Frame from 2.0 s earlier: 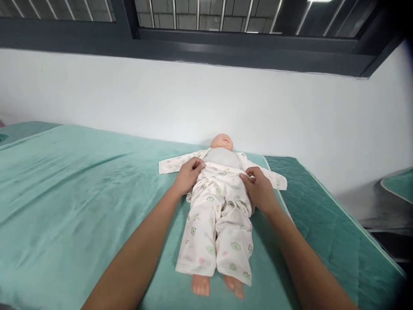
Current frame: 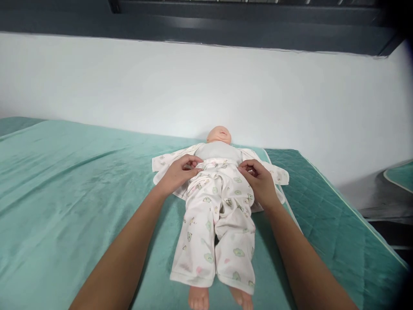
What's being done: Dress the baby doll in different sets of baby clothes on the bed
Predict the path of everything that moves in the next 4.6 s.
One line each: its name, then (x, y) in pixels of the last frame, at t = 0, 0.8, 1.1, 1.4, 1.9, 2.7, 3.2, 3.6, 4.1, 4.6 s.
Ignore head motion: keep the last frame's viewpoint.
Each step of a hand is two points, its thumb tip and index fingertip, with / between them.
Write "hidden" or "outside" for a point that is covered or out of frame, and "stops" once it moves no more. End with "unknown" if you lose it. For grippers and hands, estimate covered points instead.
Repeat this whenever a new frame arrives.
left hand: (202, 169)/(202, 164) (201, 166)/(203, 166) (201, 165)/(200, 167) (201, 164)/(199, 166) (203, 151)/(201, 154) (212, 167)/(207, 166) (202, 151)/(197, 156) (201, 164)/(194, 168) (189, 185)/(195, 176) (189, 189)/(193, 177)
right hand: (239, 168)/(240, 167) (240, 166)/(237, 165) (241, 166)/(240, 165) (241, 166)/(236, 163) (229, 166)/(231, 163) (236, 161)/(239, 165) (243, 162)/(245, 168) (242, 168)/(247, 175) (245, 186)/(245, 184) (243, 183)/(243, 180)

